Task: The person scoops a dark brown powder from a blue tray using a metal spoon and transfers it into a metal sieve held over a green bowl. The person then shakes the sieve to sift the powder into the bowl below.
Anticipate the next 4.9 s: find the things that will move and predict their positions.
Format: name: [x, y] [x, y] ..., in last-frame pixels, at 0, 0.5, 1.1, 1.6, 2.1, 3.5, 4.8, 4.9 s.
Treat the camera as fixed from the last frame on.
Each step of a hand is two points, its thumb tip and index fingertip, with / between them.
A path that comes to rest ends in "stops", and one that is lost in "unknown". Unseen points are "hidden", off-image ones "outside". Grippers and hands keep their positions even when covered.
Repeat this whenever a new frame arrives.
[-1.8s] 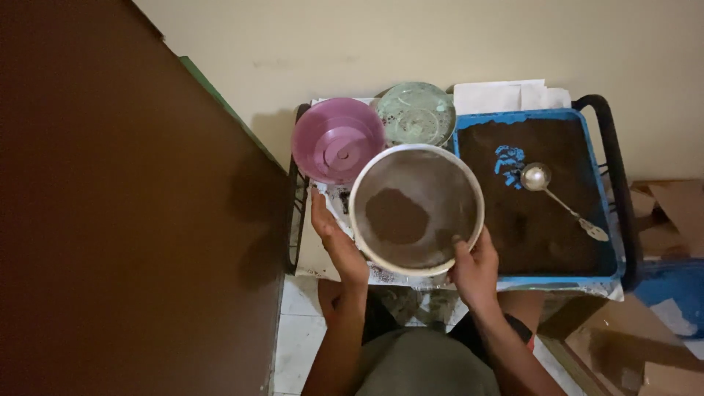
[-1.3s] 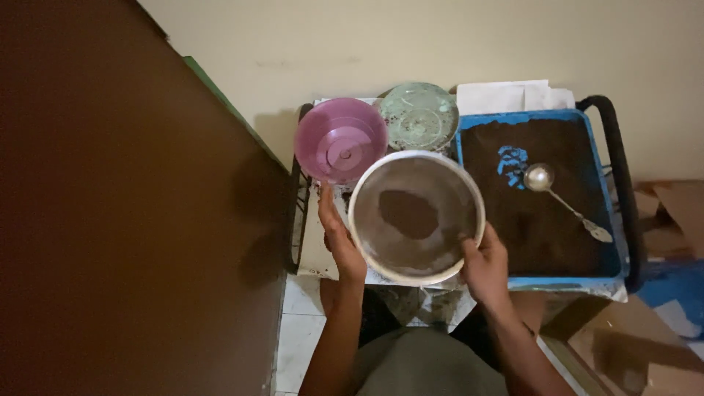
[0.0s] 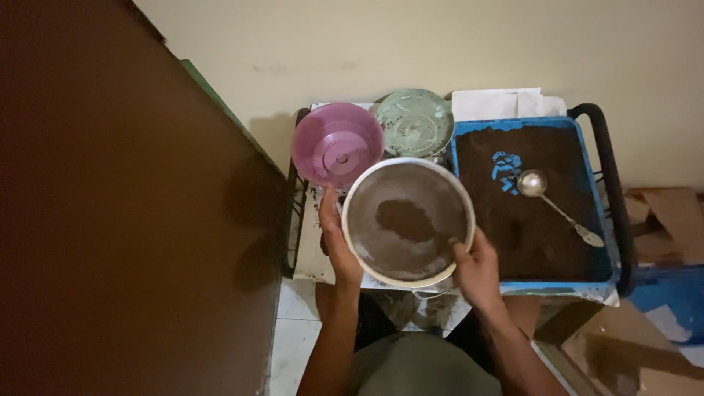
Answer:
round metal sieve: [408, 222] [423, 207] [425, 206] [421, 208] [425, 203] [418, 210] [416, 214] [409, 223]
left hand: [330, 221]/[327, 186] [325, 223]/[323, 187] [349, 230]/[347, 240] [376, 259]/[366, 269] [387, 262]/[377, 232] [326, 218]/[324, 185] [343, 212]/[331, 188] [359, 213]/[344, 192]
right hand: [456, 248]/[457, 225] [459, 241]/[462, 226] [463, 237]/[465, 227] [462, 237]/[461, 226] [462, 235]/[462, 228] [464, 235]/[462, 225] [456, 244]/[455, 223] [459, 248]/[454, 226]

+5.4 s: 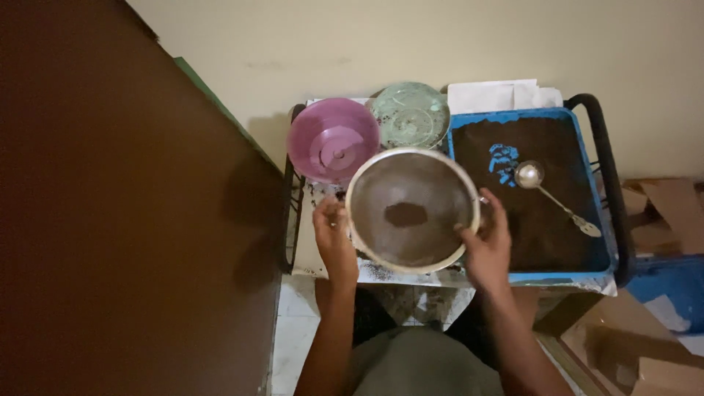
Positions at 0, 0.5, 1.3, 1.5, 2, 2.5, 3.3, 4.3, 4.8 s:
round metal sieve: [412, 210] [433, 189] [413, 203] [416, 196] [411, 200] [408, 205] [418, 194] [421, 203] [417, 204]
left hand: [342, 210]/[331, 197] [300, 208]/[305, 174] [331, 202]/[331, 169] [326, 202]/[325, 175] [332, 201]/[325, 174] [332, 209]/[330, 176] [313, 204]/[316, 170] [348, 218]/[332, 201] [378, 259]/[364, 260]
right hand: [454, 231]/[483, 189] [473, 222]/[511, 196] [452, 233]/[484, 200] [458, 225]/[490, 196] [452, 226]/[484, 198] [452, 229]/[481, 197] [455, 229]/[490, 202] [461, 232]/[492, 207] [459, 230]/[482, 207]

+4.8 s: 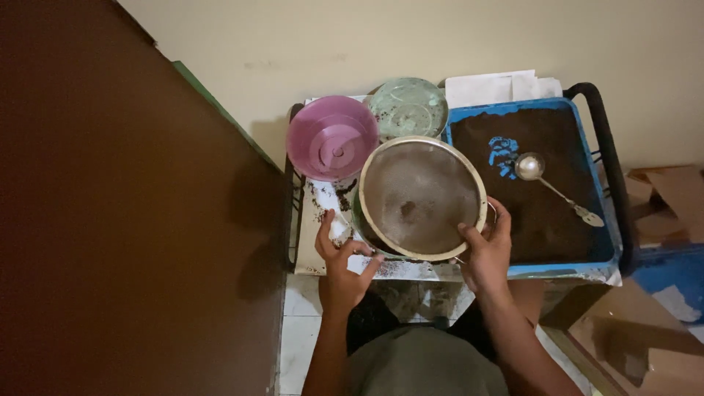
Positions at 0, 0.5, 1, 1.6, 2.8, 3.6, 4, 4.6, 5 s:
round metal sieve: [422, 198] [420, 200] [418, 201] [413, 205] [528, 174] [683, 183] [560, 185] [451, 192] [410, 203]
left hand: [385, 254]/[371, 256] [389, 254]/[385, 244] [344, 213]/[330, 180] [338, 210]/[329, 179] [342, 219]/[333, 191] [342, 224]/[335, 201] [384, 237]/[375, 216] [406, 245]/[397, 223] [373, 224]/[348, 208]
right hand: [466, 223]/[489, 199] [462, 226]/[488, 201] [457, 233]/[493, 204] [454, 233]/[487, 202] [571, 220]/[632, 194] outside [593, 248]/[646, 214] [488, 230]/[517, 209] [446, 229]/[473, 201]

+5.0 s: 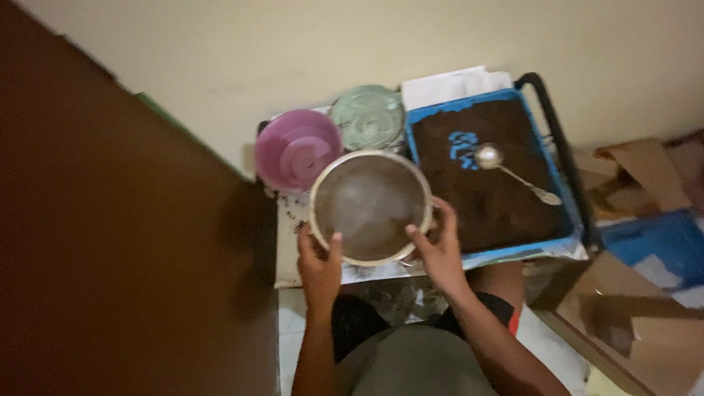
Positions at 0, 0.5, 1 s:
right hand: [407, 229]/[430, 198] [556, 205]/[568, 220] [540, 183]/[553, 191]

